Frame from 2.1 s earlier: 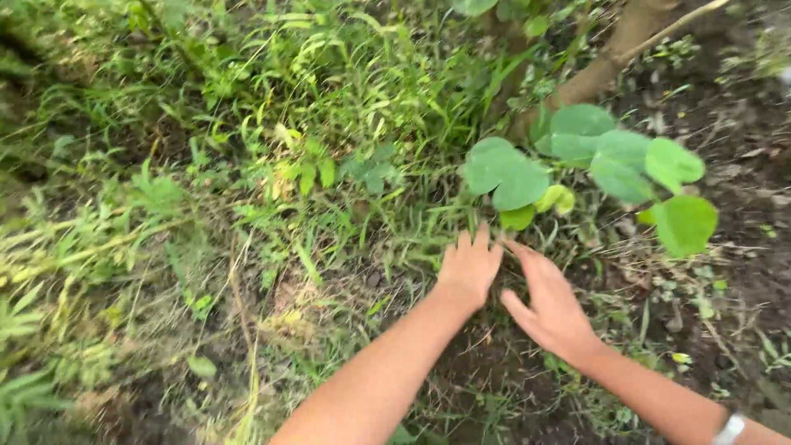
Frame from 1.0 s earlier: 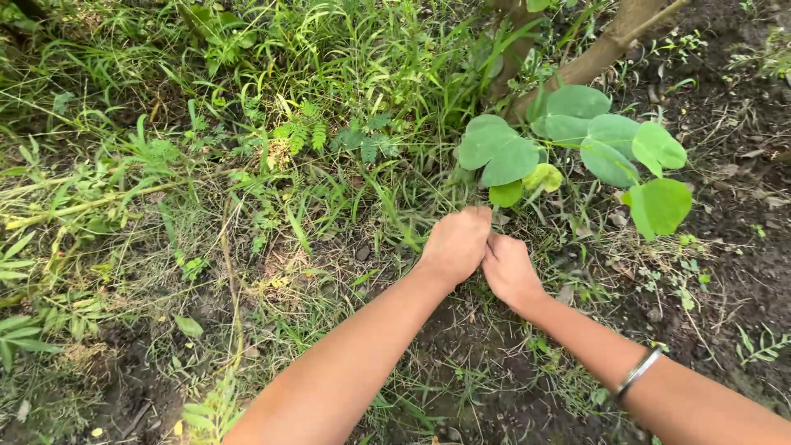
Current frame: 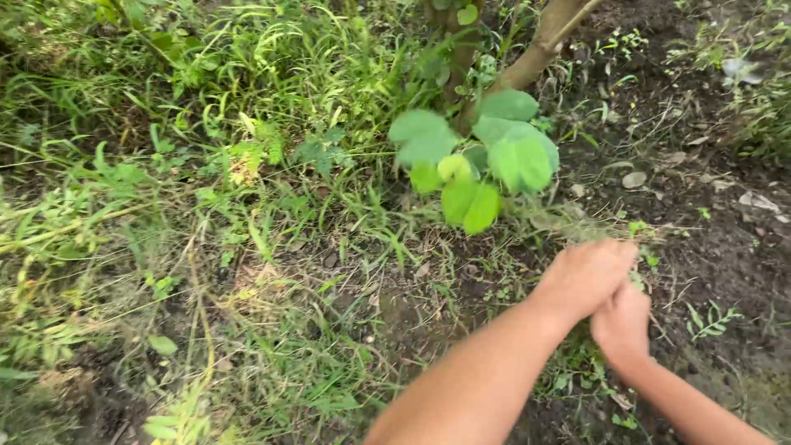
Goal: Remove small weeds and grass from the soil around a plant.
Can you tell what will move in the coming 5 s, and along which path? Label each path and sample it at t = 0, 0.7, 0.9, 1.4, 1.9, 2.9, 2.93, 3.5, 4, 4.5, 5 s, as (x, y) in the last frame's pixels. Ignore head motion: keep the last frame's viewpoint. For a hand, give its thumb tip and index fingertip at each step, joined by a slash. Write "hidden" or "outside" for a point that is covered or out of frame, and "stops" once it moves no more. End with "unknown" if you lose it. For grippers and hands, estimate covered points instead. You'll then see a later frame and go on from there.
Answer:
clump of grass and weeds: (587, 230) (570, 256) (557, 252) (594, 239) (587, 247) (597, 255) (600, 259) (602, 269) (599, 286) (593, 287) hidden
left hand: (618, 269)/(618, 263) (556, 317)/(575, 286) (614, 331)/(610, 330) (592, 325)/(612, 312) (577, 282)/(586, 256) (588, 272)/(585, 273) (590, 275)/(589, 275) (572, 324)/(577, 284) (545, 329)/(547, 274) (544, 329)/(553, 279) (511, 324)/(510, 260)
right hand: (599, 278)/(600, 284) (593, 272)/(603, 243) (562, 278)/(591, 276) (615, 245)/(625, 258) (600, 272)/(611, 247) (632, 259)/(619, 272) (633, 254)/(618, 269) (612, 265)/(638, 251) (634, 301)/(620, 276) (616, 291)/(637, 254) (547, 275)/(538, 246)

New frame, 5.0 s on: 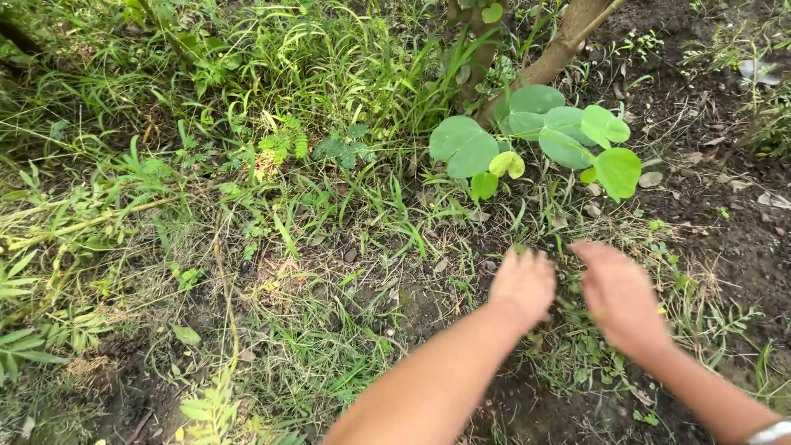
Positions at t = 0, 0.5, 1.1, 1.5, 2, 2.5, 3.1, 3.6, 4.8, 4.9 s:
left hand: (544, 323)/(547, 260) (441, 284)/(432, 241) (441, 283)/(449, 248) (437, 292)/(453, 262) (424, 299)/(451, 264) (431, 297)/(432, 257) (435, 298)/(433, 262) (429, 296)/(433, 266) (425, 301)/(423, 276) (425, 302)/(424, 283)
right hand: (588, 276)/(581, 246) (442, 289)/(442, 245) (470, 276)/(471, 279) (490, 257)/(489, 262) (607, 282)/(612, 288) (460, 303)/(454, 266) (467, 278)/(464, 288) (507, 237)/(514, 235) (435, 281)/(450, 250) (434, 279)/(442, 258)

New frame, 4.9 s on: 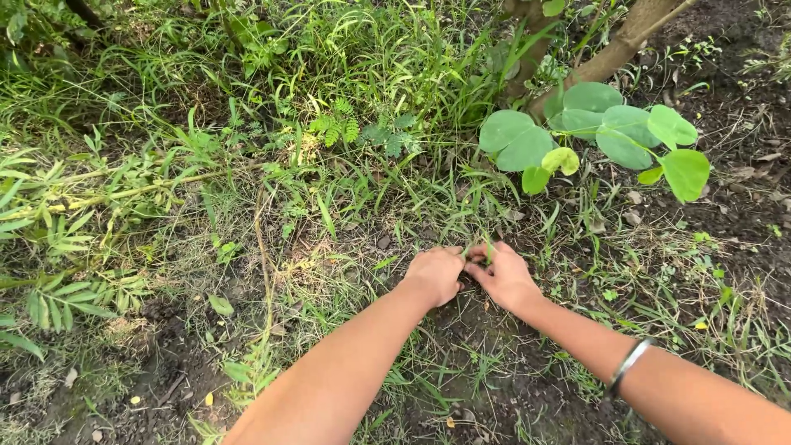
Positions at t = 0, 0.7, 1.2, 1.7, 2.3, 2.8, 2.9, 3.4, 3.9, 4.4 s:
left hand: (456, 290)/(455, 271) (461, 288)/(461, 261) (462, 286)/(463, 261) (456, 289)/(455, 264) (468, 299)/(469, 268) (464, 298)/(464, 272) (464, 297)/(467, 270) (459, 297)/(467, 265) (467, 290)/(463, 270) (499, 271)/(493, 247)
right hand: (468, 267)/(476, 247) (516, 248)/(505, 236) (617, 243)/(610, 229) (560, 263)/(561, 237) (497, 265)/(502, 258) (504, 264)/(500, 252) (507, 267)/(503, 258) (527, 240)/(527, 233) (643, 300)/(643, 297) (555, 296)/(573, 284)

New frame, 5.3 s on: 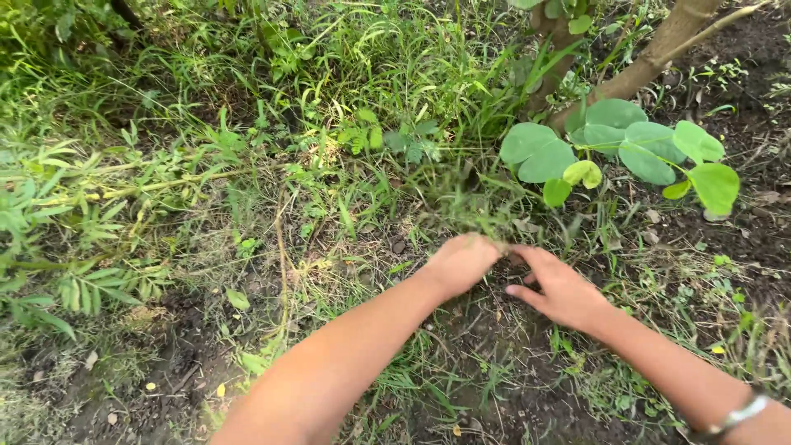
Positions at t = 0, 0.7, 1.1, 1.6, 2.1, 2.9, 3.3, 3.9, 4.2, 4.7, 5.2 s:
small grass tuft: (484, 222) (498, 234) (607, 247) hidden hidden hidden hidden hidden hidden hidden hidden
thin green grass blades: hidden hidden hidden hidden hidden (433, 220) (431, 221) (456, 217) (490, 228) (509, 219) (503, 237)
left hand: (480, 256)/(486, 254) (491, 228)/(500, 225) (610, 250)/(611, 237) (537, 300)/(546, 296) (436, 285)/(427, 244) (431, 213)/(425, 204) (417, 207)/(428, 216) (427, 214)/(436, 220) (446, 213)/(452, 229) (493, 234)/(498, 248) (491, 231)/(506, 236)
right hand: (509, 291)/(513, 249) (496, 264)/(487, 271) (611, 269)/(614, 266) (627, 271)/(640, 224) (473, 299)/(474, 253) (439, 261)/(442, 253) (438, 242)/(429, 204) (470, 228)/(476, 241) (506, 238)/(505, 252) (518, 228)/(516, 233) (503, 242)/(514, 271)

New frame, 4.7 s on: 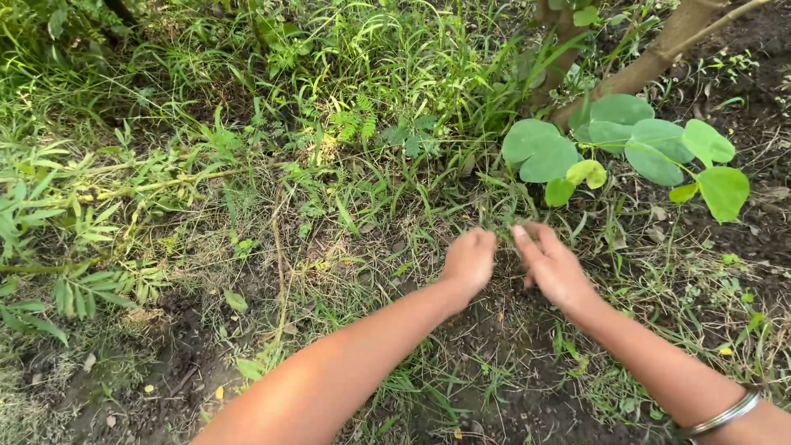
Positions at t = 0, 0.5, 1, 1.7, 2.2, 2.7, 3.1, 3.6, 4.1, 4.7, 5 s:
thin green grass blades: (507, 225) (501, 243) (586, 267) hidden hidden hidden hidden hidden hidden hidden hidden
thin grass sprig: hidden hidden hidden hidden (448, 224) (446, 231) (443, 283) (577, 265) (599, 228) hidden hidden
left hand: (492, 239)/(497, 254) (489, 237)/(505, 241) (459, 287)/(461, 246) (443, 259)/(449, 258) (453, 245)/(459, 235) (432, 243)/(437, 237) (440, 281)/(440, 275) (440, 285)/(443, 281) (456, 301)/(457, 283) (413, 311)/(420, 273) (399, 277)/(401, 271)
right hand: (517, 234)/(515, 239) (502, 248)/(513, 277) (586, 294)/(610, 289) (466, 292)/(462, 248) (456, 250)/(453, 203) (448, 252)/(442, 255) (448, 290)/(442, 300) (588, 288)/(596, 286) (572, 288)/(590, 266) (431, 337)/(432, 284) (403, 320)/(412, 289)

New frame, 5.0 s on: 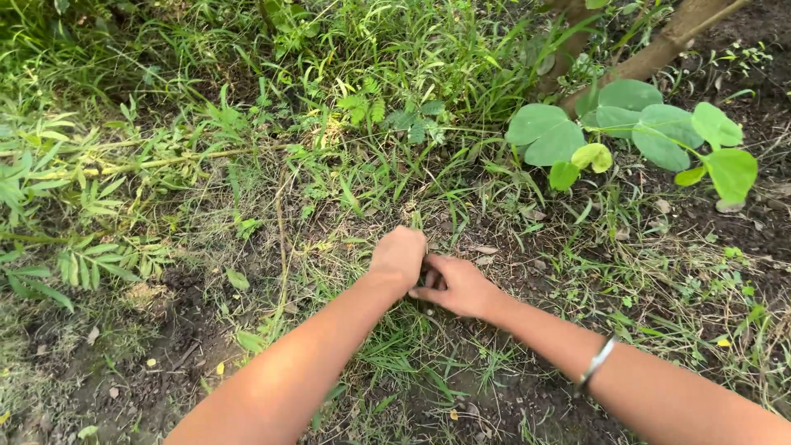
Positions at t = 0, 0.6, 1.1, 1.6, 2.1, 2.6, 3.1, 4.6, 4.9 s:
small wisp of grass: (420, 260) (412, 269) (517, 265) (583, 253) hidden hidden hidden hidden hidden
tiny weed sprig: hidden hidden hidden hidden hidden (449, 252) (444, 260) (564, 220) (627, 230)
left hand: (411, 258)/(413, 253) (406, 258)/(412, 257) (456, 276)/(459, 262) (386, 290)/(375, 268) (418, 300)/(419, 270) (447, 272)/(439, 254) (422, 271)/(427, 270) (563, 220)/(569, 230) (566, 236)/(567, 241)
right hand: (414, 300)/(423, 271) (404, 274)/(402, 282) (528, 282)/(549, 295) (610, 284)/(617, 275) (452, 290)/(451, 267) (449, 278)/(458, 270) (447, 279)/(460, 275) (571, 232)/(569, 217) (647, 252)/(644, 250)

